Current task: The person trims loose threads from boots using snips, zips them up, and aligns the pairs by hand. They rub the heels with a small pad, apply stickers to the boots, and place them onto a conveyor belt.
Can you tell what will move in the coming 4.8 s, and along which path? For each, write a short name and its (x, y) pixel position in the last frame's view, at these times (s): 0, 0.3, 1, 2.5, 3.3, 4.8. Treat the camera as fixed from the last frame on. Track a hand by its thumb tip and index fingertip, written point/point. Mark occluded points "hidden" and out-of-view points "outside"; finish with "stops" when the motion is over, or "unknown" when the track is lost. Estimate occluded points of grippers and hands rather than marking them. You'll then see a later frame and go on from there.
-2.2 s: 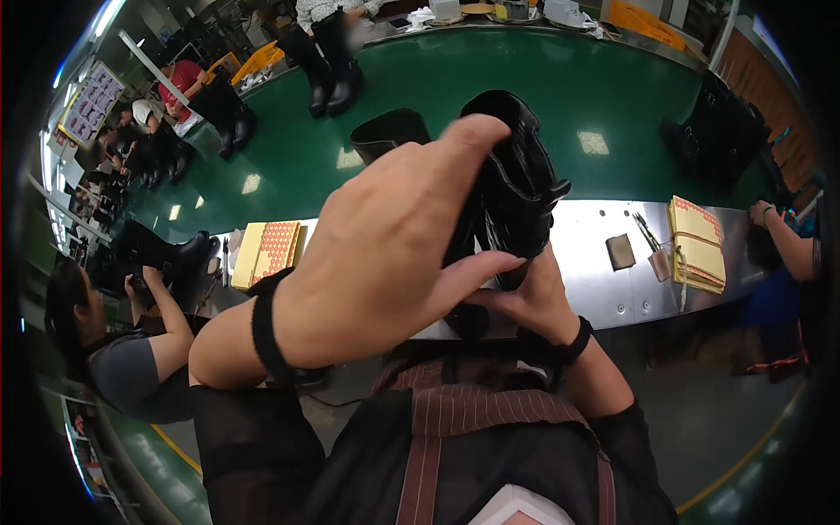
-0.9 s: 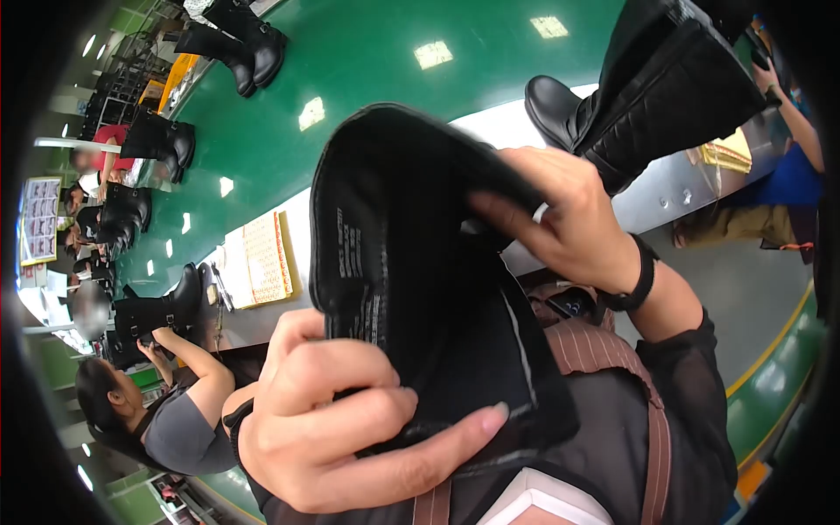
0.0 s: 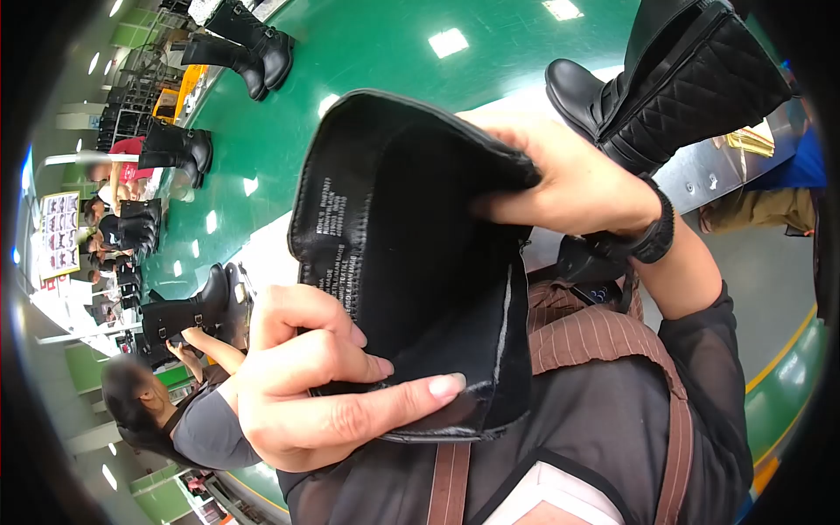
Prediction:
black quilted tall boot: (413, 262) (429, 273) (378, 228) (357, 192) (354, 154) (354, 154)
black quilted tall boot: (669, 92) (669, 92) (669, 92) (669, 92) (643, 70) (585, 72)
left hand: (403, 419)/(437, 391) (426, 414)/(466, 395) (416, 351)/(212, 266) (466, 226)/(443, 198) (433, 239)/(412, 247) (564, 198)/(564, 224)
right hand: (455, 227)/(443, 161) (419, 254)/(413, 158) (524, 212)/(515, 195) (562, 222)/(567, 172) (605, 155)/(608, 135) (577, 187)/(574, 152)

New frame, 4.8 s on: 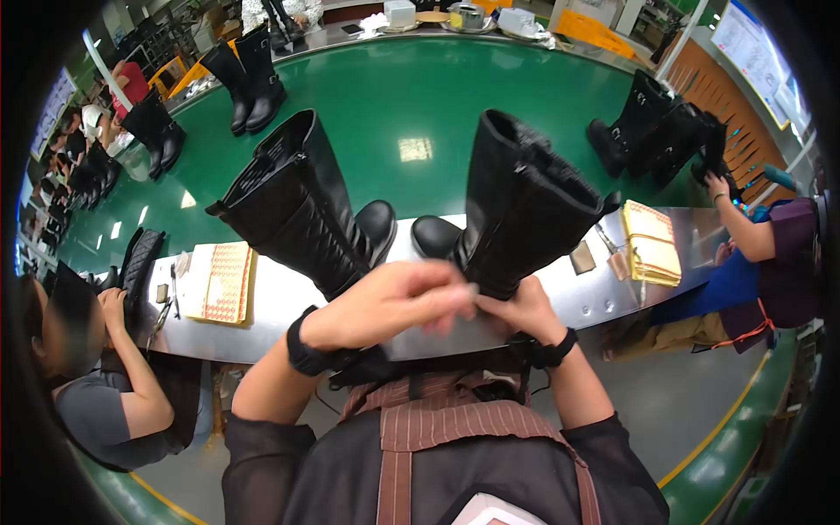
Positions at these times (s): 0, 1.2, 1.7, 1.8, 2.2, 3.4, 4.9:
black quilted tall boot: (308, 217) (334, 167) (319, 186) (342, 203) (361, 276) (391, 129) (392, 124)
black quilted tall boot: (512, 210) (501, 169) (515, 187) (503, 207) (433, 261) (464, 130) (463, 122)
left hand: (460, 293)/(457, 316) (369, 182)/(390, 176) (388, 211)/(392, 187) (381, 223)/(388, 206) (371, 212)/(389, 207) (361, 188)/(391, 178) (363, 187)/(376, 179)
right hand: (478, 301)/(483, 273) (472, 191)/(452, 176) (447, 220)/(442, 195) (468, 196)/(453, 178) (472, 197)/(442, 190) (483, 184)/(448, 180) (488, 184)/(472, 182)

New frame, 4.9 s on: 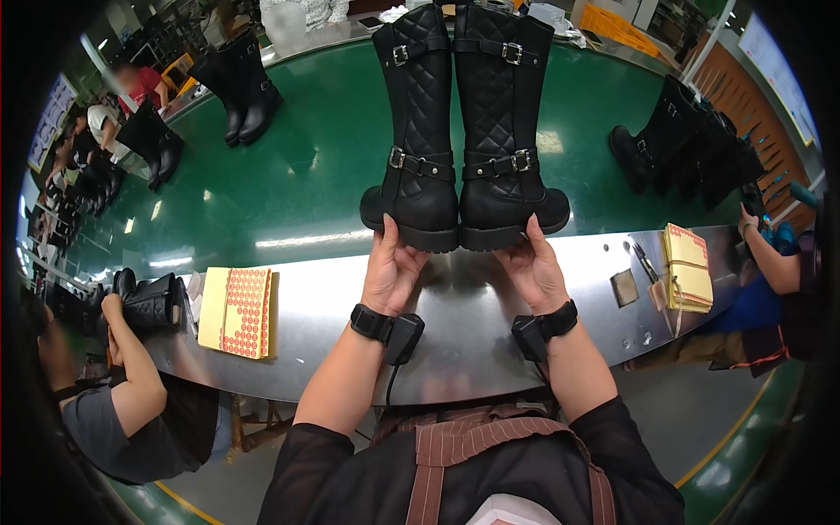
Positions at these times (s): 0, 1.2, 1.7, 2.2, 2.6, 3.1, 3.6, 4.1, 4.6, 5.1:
black quilted tall boot: (417, 138) (428, 151) (434, 160) (432, 154) (429, 157) (427, 158) (433, 158) (421, 154) (422, 158) (417, 160)
black quilted tall boot: (503, 138) (483, 159) (486, 173) (485, 164) (483, 169) (482, 165) (482, 166) (477, 164) (474, 166) (469, 166)
small brown rubbing pad: (623, 287) (623, 287) (623, 287) (623, 287) (625, 282) (506, 243) (508, 253) (519, 246) (497, 241) (495, 249)
left hand: (385, 217)/(400, 204) (402, 221)/(458, 213) (397, 225)/(446, 219) (391, 226)/(438, 218) (389, 226)/(436, 219) (387, 222)/(436, 216) (385, 221)/(434, 218) (377, 219)/(427, 213) (374, 220)/(423, 215) (369, 218)/(419, 214)
right hand: (533, 217)/(513, 211) (502, 229)/(504, 218) (476, 239)/(511, 248) (622, 267)/(628, 270) (615, 284)/(632, 278) (488, 241)/(505, 232) (488, 249)/(504, 236) (492, 246)/(501, 232) (486, 238)/(494, 226) (482, 236)/(488, 223)

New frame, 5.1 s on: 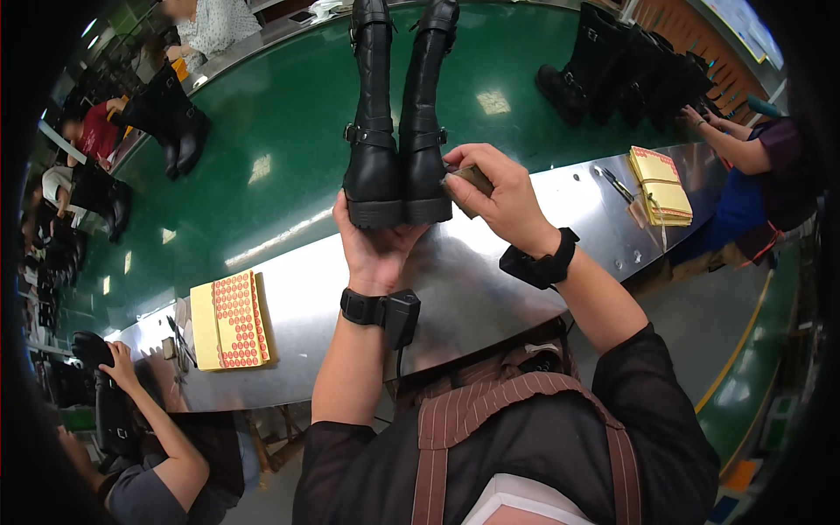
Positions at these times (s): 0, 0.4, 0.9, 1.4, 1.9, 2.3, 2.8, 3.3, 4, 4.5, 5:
black quilted tall boot: (373, 125) (369, 125) (335, 105) (416, 126) (247, 101) (441, 128) (640, 89) (570, 163) (520, 184) (479, 159) (338, 74)
black quilted tall boot: (425, 121) (422, 119) (424, 98) (487, 136) (403, 163) (575, 250) (550, 155) (455, 189) (448, 122) (398, 82) (271, 69)
small brown rubbing pad: (470, 186) (472, 193) (478, 264) (497, 299) (585, 223) (590, 224) stops
left hand: (338, 189)/(386, 175) (336, 189)/(381, 174) (358, 186)/(407, 166) (384, 193)/(443, 174) (380, 204)/(430, 177) (436, 200)/(466, 183) (413, 196)/(417, 179) (516, 271)/(478, 243) (515, 254)/(481, 189) (481, 241)/(451, 211) (363, 125)/(330, 132)
right hand: (454, 176)/(457, 164) (454, 193)/(467, 188) (468, 259)/(490, 257) (485, 302)/(499, 299) (580, 216)/(592, 204) (550, 255)/(520, 181) (549, 190)/(552, 154) (563, 266)/(589, 209) (511, 337)/(508, 273) (564, 281)/(564, 262) (561, 271)/(563, 265)

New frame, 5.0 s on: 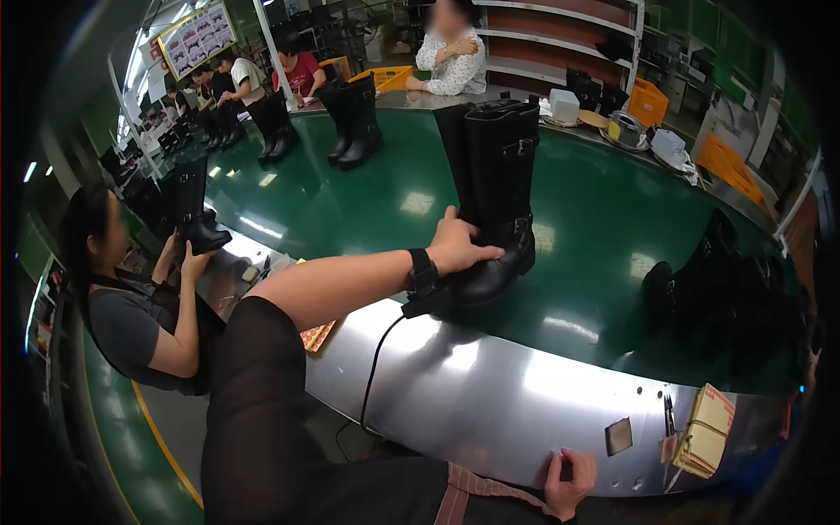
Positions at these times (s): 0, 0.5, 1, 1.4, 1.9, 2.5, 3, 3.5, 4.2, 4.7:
black quilted tall boot: (501, 203) (498, 136) (490, 135) stops
black quilted tall boot: (455, 164) (476, 122) (455, 132) stops
black quilted tall boot: (689, 276) (689, 276) (689, 276) (689, 276) (689, 276) (689, 276) (655, 273) (505, 431) (447, 399) (453, 371)
black quilted tall boot: (735, 304) (735, 304) (735, 304) (735, 304) (735, 304) (735, 304) (678, 294) (544, 428) (599, 386) (645, 399)
left hand: (498, 253)/(474, 240) (498, 171)/(480, 158) (515, 201)/(501, 187) (566, 314)/(555, 293) (583, 309)/(574, 293) (745, 328)/(767, 273) (663, 219)/(652, 202) (639, 359)/(657, 343) (425, 438)/(403, 399) (420, 431)/(421, 408)
right hand: (561, 457)/(565, 454) (558, 444)/(563, 441) (557, 450)/(563, 445) (568, 458)/(572, 450) (613, 458)/(615, 443) (595, 467)/(603, 465) (598, 466)/(603, 463) (570, 472)/(606, 439) (554, 436)/(564, 413) (588, 442)/(604, 418)

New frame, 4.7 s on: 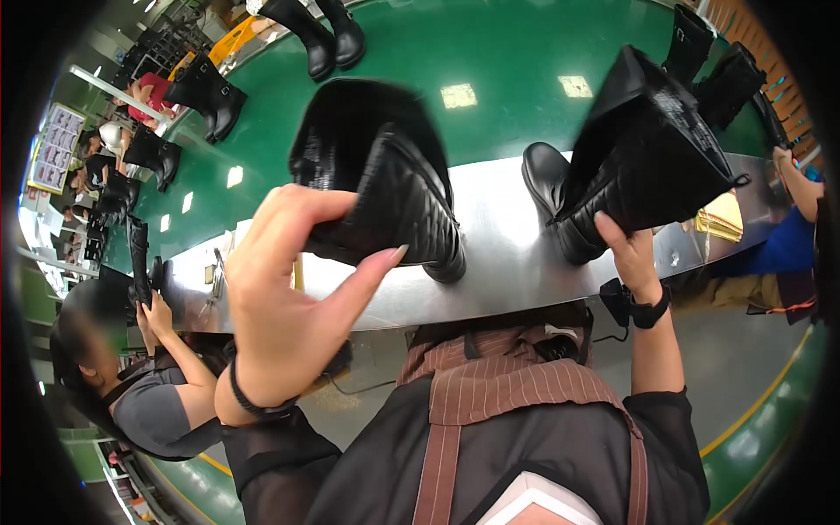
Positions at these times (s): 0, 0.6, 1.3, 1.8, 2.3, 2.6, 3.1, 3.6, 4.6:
black quilted tall boot: (381, 184) (381, 273) (396, 174) (378, 189) (381, 185) (377, 177) (378, 171) (388, 183) (382, 168)
black quilted tall boot: (630, 157) (639, 168) (638, 170) (638, 170) (638, 170) (638, 170) (638, 170) (638, 170) (648, 165)
left hand: (385, 271)/(357, 233) (389, 399)/(428, 378) (438, 291)/(320, 219) (448, 277)/(443, 253) (447, 271)/(442, 248) (446, 263)/(443, 245) (451, 266)/(442, 242) (447, 267)/(432, 255) (569, 226)/(563, 229)
right hand: (597, 219)/(598, 187) (579, 244)/(586, 217) (619, 273)/(652, 257) (462, 242)/(471, 237) (457, 243)/(464, 260) (457, 233)/(460, 255) (456, 176)/(459, 219) (714, 228)/(768, 172) (607, 267)/(635, 212)

